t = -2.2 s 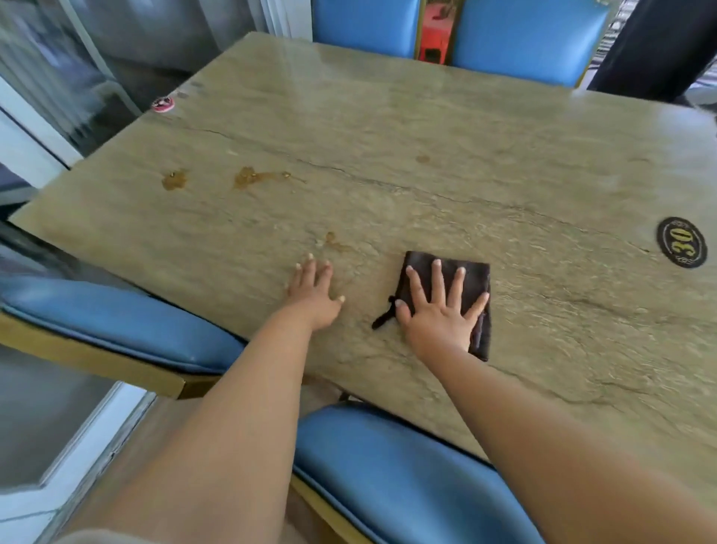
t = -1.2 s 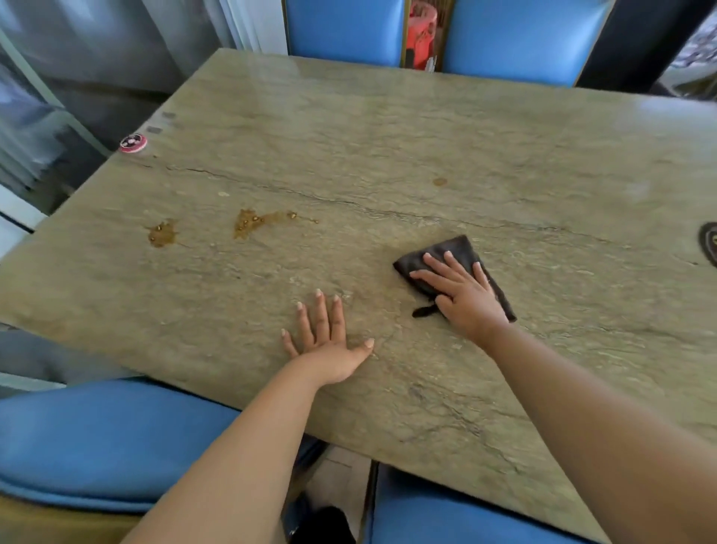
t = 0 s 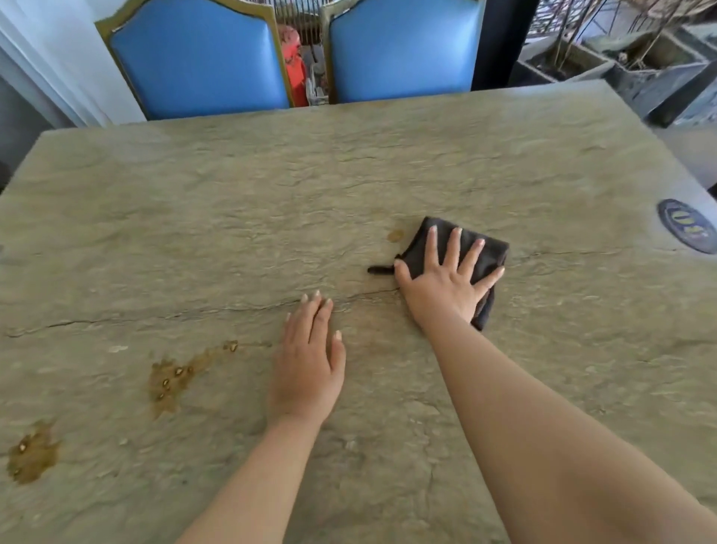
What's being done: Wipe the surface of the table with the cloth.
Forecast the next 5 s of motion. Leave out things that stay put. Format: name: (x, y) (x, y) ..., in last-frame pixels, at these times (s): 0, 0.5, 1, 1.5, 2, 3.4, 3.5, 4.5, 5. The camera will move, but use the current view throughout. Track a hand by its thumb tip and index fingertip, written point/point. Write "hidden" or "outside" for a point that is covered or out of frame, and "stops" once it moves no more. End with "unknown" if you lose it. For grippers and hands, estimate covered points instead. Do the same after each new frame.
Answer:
dark brown cloth: (453, 271) (377, 282) (366, 340) (323, 431) (298, 480) (287, 512) (324, 459) (282, 306) (223, 264)
left hand: (335, 331)/(328, 303) (329, 329)/(311, 288) (307, 330)/(293, 291) (220, 444)/(230, 402) (217, 463)/(228, 411) (171, 459)/(178, 413) (150, 433)/(150, 387) (148, 320)/(152, 282) (134, 319)/(138, 277)
right hand: (399, 260)/(437, 228) (376, 300)/(337, 286) (340, 368)/(316, 333) (268, 466)/(276, 400) (237, 508)/(261, 432) outside/(241, 473) (261, 468)/(305, 396) (242, 285)/(293, 263) (191, 271)/(188, 242)

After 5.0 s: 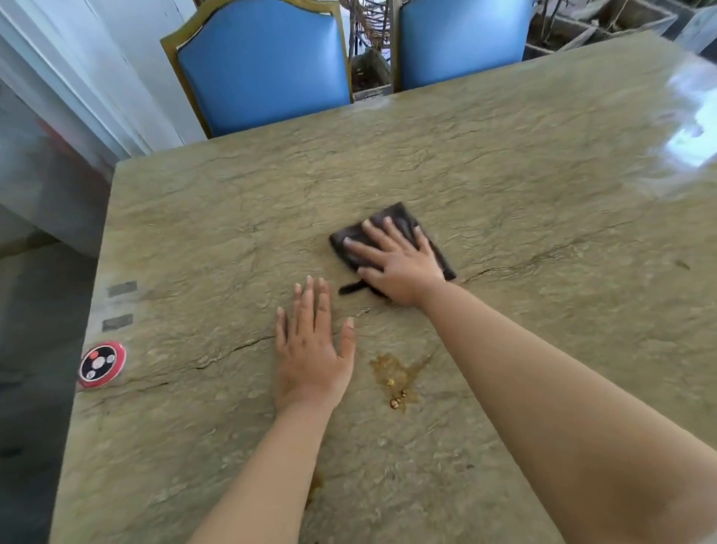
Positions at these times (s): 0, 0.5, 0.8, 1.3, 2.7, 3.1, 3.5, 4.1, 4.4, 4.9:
dark brown cloth: (392, 252) (409, 368) (460, 327) (377, 319) (240, 379) (291, 325) (238, 335) (170, 419) (197, 492) outside
left hand: (346, 319)/(319, 280) (338, 315)/(321, 284) (334, 347)/(318, 310) (323, 331)/(302, 295) (272, 397)/(266, 345) (332, 332)/(315, 291) (272, 340)/(262, 301) (206, 414)/(181, 372) (242, 492)/(213, 441) outside
right hand: (361, 267)/(346, 238) (415, 385)/(372, 377) (455, 343)/(430, 307) (418, 318)/(401, 283) (337, 319)/(327, 288) (378, 361)/(366, 318) (345, 381)/(347, 338) (301, 424)/(275, 384) (335, 468)/(294, 420) outside

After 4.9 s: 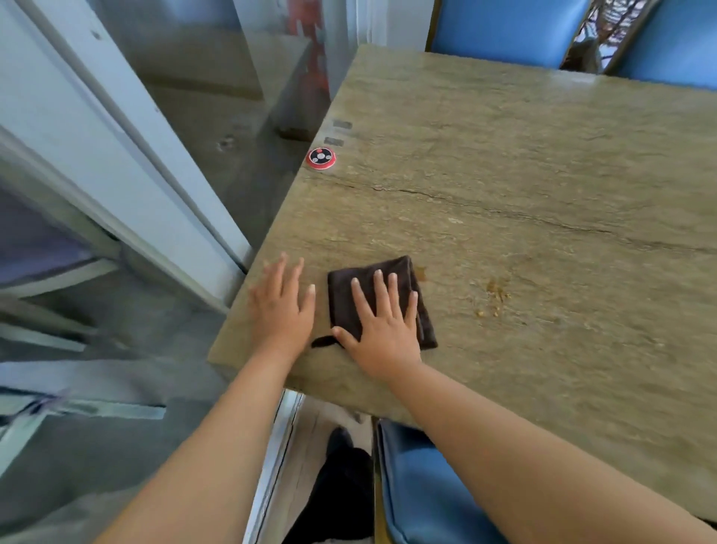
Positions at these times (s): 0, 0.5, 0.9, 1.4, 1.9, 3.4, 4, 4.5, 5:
dark brown cloth: (379, 303) (327, 263) (336, 280) (433, 290) (431, 377) (511, 263) (530, 412) (641, 323) (561, 335)
left hand: (308, 285)/(297, 259) (269, 282)/(264, 262) (264, 274)/(269, 261) (336, 304)/(314, 281) (352, 305)/(326, 282) (462, 315)/(440, 276) (505, 309)/(475, 285) (534, 324)/(502, 292) (535, 303)/(492, 287)
right hand: (340, 321)/(358, 276) (294, 285)/(290, 249) (305, 302)/(296, 268) (409, 309)/(399, 277) (430, 420)/(398, 393) (513, 276)/(483, 250) (558, 427)/(510, 429) (671, 344)/(633, 306) (571, 348)/(530, 336)

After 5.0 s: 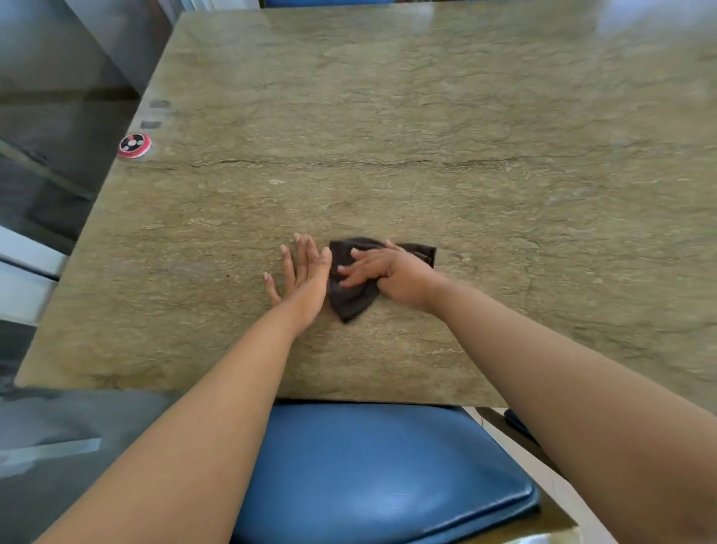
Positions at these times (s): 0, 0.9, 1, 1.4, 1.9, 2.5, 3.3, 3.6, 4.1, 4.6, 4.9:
dark brown cloth: (372, 273) (566, 323) (548, 321) (524, 428) (481, 318) (390, 230) (332, 297) (270, 258) (205, 295) (183, 285) (237, 309)
left hand: (331, 247)/(313, 240) (439, 313)/(425, 274) (439, 313)/(425, 274) (435, 312)/(423, 273) (381, 279)/(374, 247) (253, 269)/(238, 243) (354, 299)/(358, 264) (291, 258)/(289, 225) (227, 300)/(239, 267) (210, 280)/(209, 249) (273, 312)/(273, 271)
right hand: (384, 282)/(342, 280) (572, 330)/(549, 290) (549, 335)/(523, 295) (556, 432)/(522, 433) (457, 324)/(451, 286) (363, 247)/(357, 214) (391, 261)/(399, 238) (390, 256)/(397, 234) (299, 273)/(310, 248) (288, 276)/(276, 251) (307, 277)/(290, 248)

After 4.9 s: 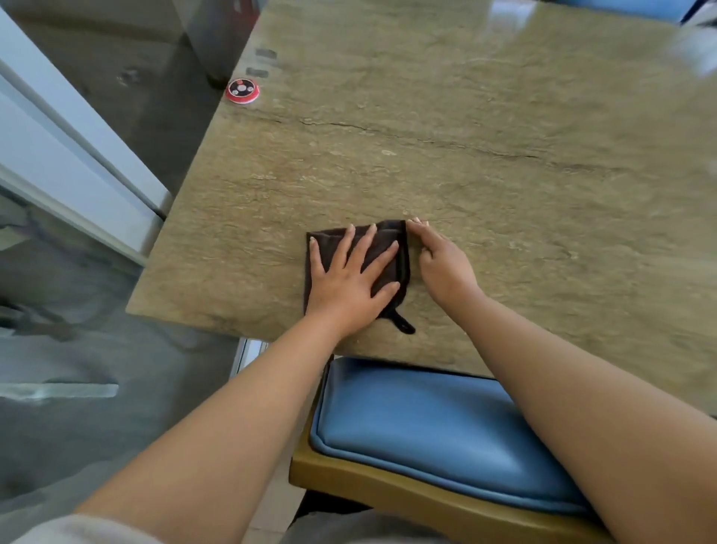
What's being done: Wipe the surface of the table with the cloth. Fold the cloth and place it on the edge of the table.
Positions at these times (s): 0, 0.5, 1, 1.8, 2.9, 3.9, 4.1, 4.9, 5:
dark brown cloth: (357, 271) (324, 316) (209, 264) (326, 287) (525, 300) (644, 308) (651, 365) outside outside
left hand: (397, 279)/(396, 240) (335, 360)/(355, 314) (236, 267)/(235, 236) (367, 301)/(368, 258) (549, 339)/(574, 303) (690, 357)/(696, 306) (646, 418)/(706, 387) outside outside
right hand: (430, 251)/(411, 220) (381, 259)/(369, 229) (330, 256)/(329, 219) (434, 251)/(402, 234) (664, 353)/(643, 304) outside (705, 347)/(716, 309) outside outside

